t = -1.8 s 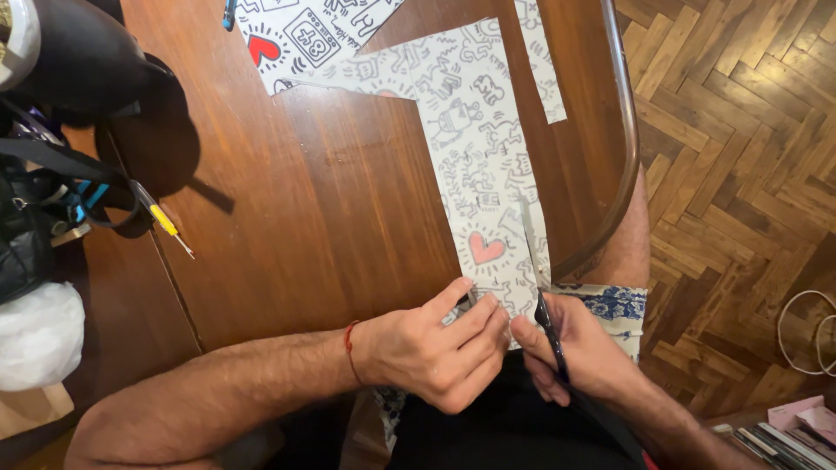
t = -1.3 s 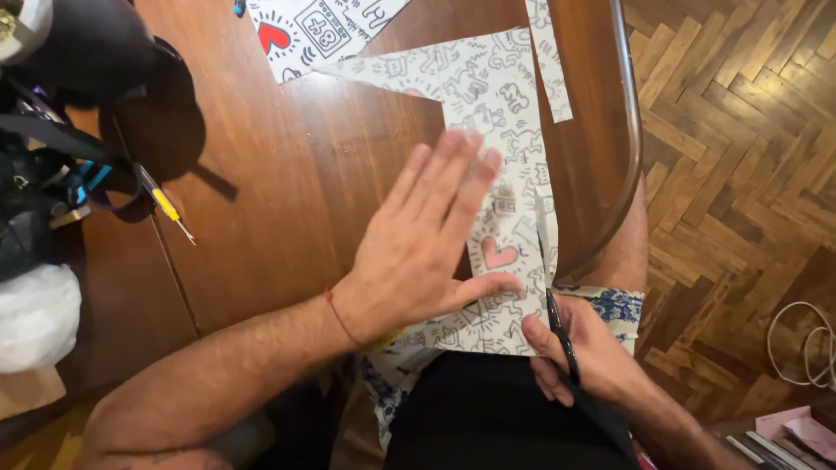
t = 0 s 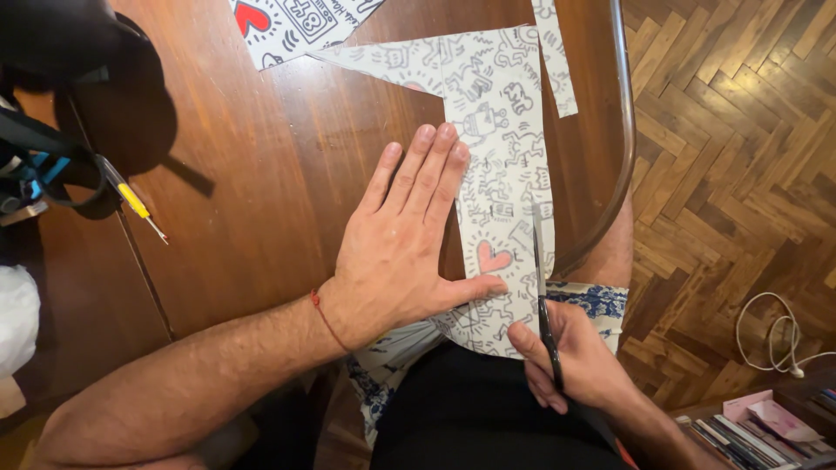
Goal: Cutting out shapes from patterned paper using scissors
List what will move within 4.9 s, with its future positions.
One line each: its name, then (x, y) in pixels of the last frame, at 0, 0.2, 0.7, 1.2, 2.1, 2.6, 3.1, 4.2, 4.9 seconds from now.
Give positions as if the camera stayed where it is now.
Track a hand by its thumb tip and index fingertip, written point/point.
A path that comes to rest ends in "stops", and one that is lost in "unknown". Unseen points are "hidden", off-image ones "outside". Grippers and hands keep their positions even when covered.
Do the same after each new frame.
black-handled scissors: (542, 298) (543, 298) (539, 285) (537, 278) (533, 277) (531, 278) (531, 279) stops
notched doodle-patterned paper with a pale heart: (499, 196) (499, 196) (498, 196) (496, 196) (495, 204) (493, 209) (493, 216) (490, 241) (492, 244)
left hand: (512, 288)/(460, 145) (512, 289)/(462, 145) (512, 283)/(461, 147) (507, 277)/(461, 147) (490, 264)/(453, 132) (492, 274)/(453, 134) (493, 284)/(458, 141) (486, 270)/(461, 143) (489, 281)/(456, 148)
right hand: (507, 328)/(528, 347) (508, 331)/(530, 346) (505, 316)/(526, 333) (504, 308)/(522, 328) (498, 306)/(514, 325) (495, 308)/(519, 330) (494, 311)/(515, 326) (493, 314)/(511, 340) (486, 312)/(484, 319)

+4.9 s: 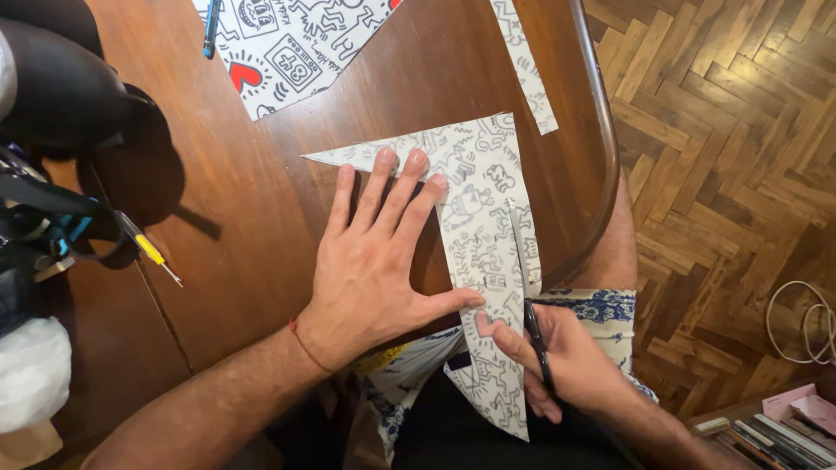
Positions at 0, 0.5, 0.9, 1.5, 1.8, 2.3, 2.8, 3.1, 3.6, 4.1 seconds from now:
notched doodle-patterned paper with a pale heart: (485, 265) (483, 270) (484, 278) (486, 279) (485, 290) (485, 296) (485, 299) (483, 309) (479, 317) (477, 322)
left hand: (486, 301)/(441, 177) (489, 306)/(445, 186) (489, 312)/(446, 193) (481, 281)/(446, 199) (482, 292)/(444, 210) (486, 302)/(441, 218) (492, 315)/(462, 205) (483, 295)/(453, 191) (487, 305)/(450, 201) (487, 309)/(453, 209)
right hand: (489, 330)/(489, 336) (488, 327)/(496, 342) (491, 322)/(500, 346) (486, 320)/(492, 342) (488, 321)/(508, 340) (486, 324)/(507, 344) (487, 322)/(525, 358) (489, 321)/(504, 339) (485, 322)/(501, 339) (486, 320)/(497, 336)

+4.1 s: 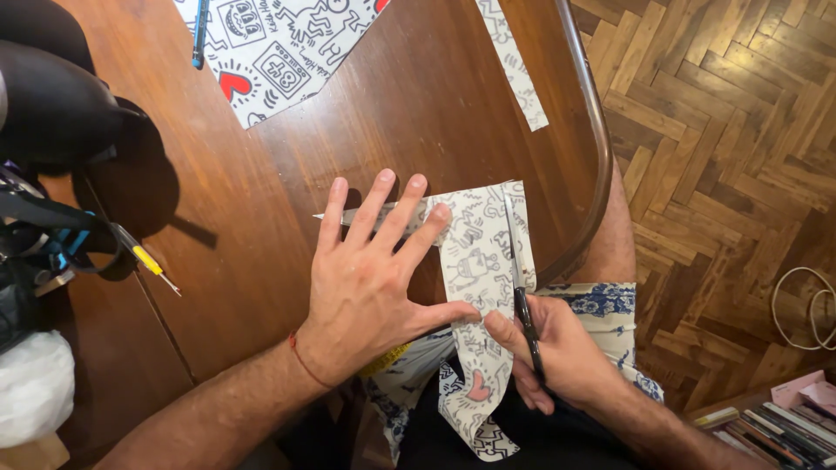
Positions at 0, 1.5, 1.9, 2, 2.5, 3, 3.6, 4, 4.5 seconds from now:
black-handled scissors: (519, 289) (604, 308) (562, 340) (559, 342) (537, 340) (528, 318) (524, 309) stops
notched doodle-patterned paper with a pale heart: (475, 324) (437, 168) (426, 139) (426, 139) (414, 123) (413, 119) stops
left hand: (485, 310)/(446, 211) (431, 155)/(368, 79) (435, 139)/(382, 131) (447, 230)/(399, 202) (439, 298)/(429, 267) (438, 297)/(431, 265) (441, 292)/(433, 258) stops
right hand: (484, 320)/(497, 336) (605, 372)/(571, 350) (550, 388)/(547, 384) (550, 389)/(551, 394) (521, 382)/(540, 396) (507, 356)/(530, 369) (495, 344)/(533, 360) stops

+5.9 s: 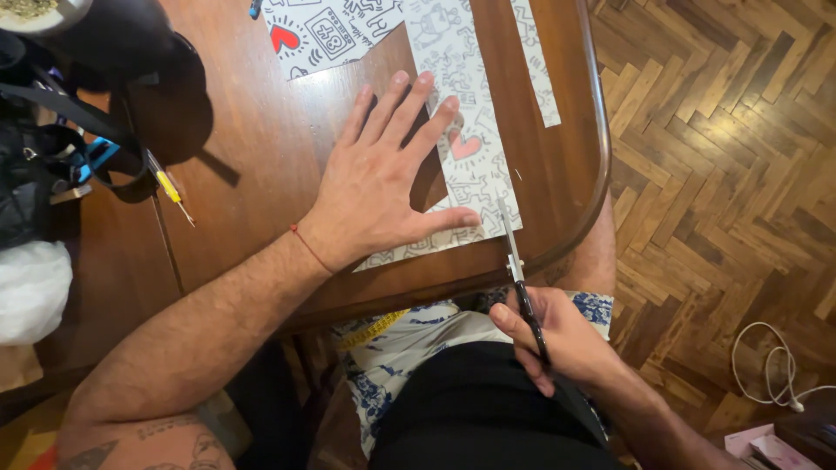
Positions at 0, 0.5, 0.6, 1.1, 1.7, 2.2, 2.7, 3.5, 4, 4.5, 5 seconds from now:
notched doodle-patterned paper with a pale heart: (457, 94) (459, 95) (459, 95) (458, 96) (460, 101) (466, 113) (468, 121) (471, 132) (472, 137) (473, 144) (472, 149)
left hand: (478, 226)/(453, 100) (476, 235)/(438, 94) (476, 236)/(439, 95) (475, 240)/(436, 92) (475, 248)/(435, 94) (477, 261)/(443, 103) (476, 269)/(445, 109) (479, 281)/(447, 118) (480, 287)/(448, 124) (478, 256)/(448, 98) (474, 252)/(451, 105)
right hand: (486, 309)/(523, 329) (484, 310)/(518, 332) (484, 307)/(517, 330) (479, 304)/(514, 328) (477, 298)/(513, 323) (478, 295)/(515, 322) (478, 297)/(513, 321) (475, 296)/(511, 331) (475, 300)/(510, 327) (479, 298)/(512, 326) (477, 295)/(503, 319)

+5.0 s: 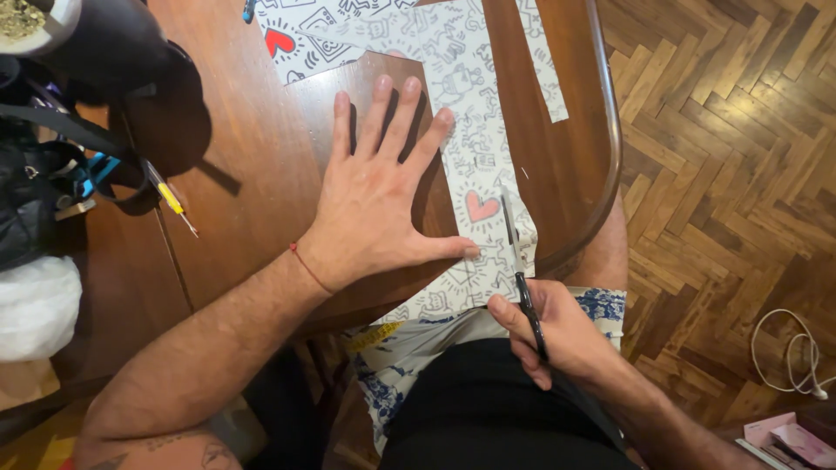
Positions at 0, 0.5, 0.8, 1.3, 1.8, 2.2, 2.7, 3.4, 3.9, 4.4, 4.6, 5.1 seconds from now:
notched doodle-patterned paper with a pale heart: (475, 151) (475, 153) (475, 153) (475, 155) (480, 172) (480, 173) (478, 173) (483, 182) (482, 196) (483, 201) (483, 202) (486, 212)
left hand: (480, 257)/(451, 107) (477, 261)/(450, 110) (479, 264)/(449, 109) (480, 264)/(445, 111) (485, 281)/(453, 133) (484, 282)/(452, 132) (481, 282)/(450, 133) (493, 264)/(456, 131) (498, 258)/(464, 139) (503, 269)/(466, 149) (504, 270)/(467, 150) (505, 279)/(469, 157)

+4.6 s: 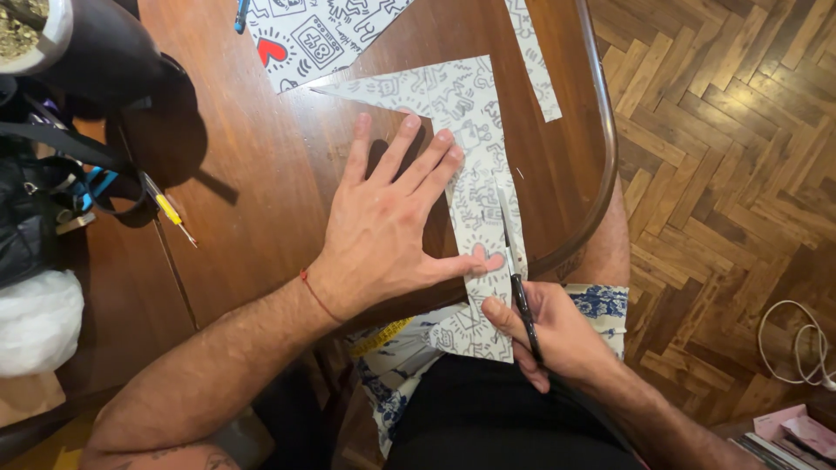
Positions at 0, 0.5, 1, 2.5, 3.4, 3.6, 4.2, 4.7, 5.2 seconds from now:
notched doodle-patterned paper with a pale heart: (478, 202) (481, 212) (484, 218) (482, 251) (482, 255) (482, 264) (481, 265) (483, 274) (476, 271)
left hand: (501, 270)/(461, 150) (502, 278)/(463, 157) (505, 285)/(466, 166) (490, 276)/(458, 161) (490, 260)/(466, 144) (492, 272)/(461, 153) (495, 278)/(457, 158) (496, 288)/(459, 167) (491, 257)/(465, 149)
right hand: (480, 304)/(514, 330) (480, 304)/(512, 338) (478, 303)/(500, 325) (476, 302)/(503, 331) (477, 302)/(484, 326) (479, 301)/(485, 330) (476, 299)/(491, 334) (476, 299)/(488, 335) (478, 301)/(508, 330)

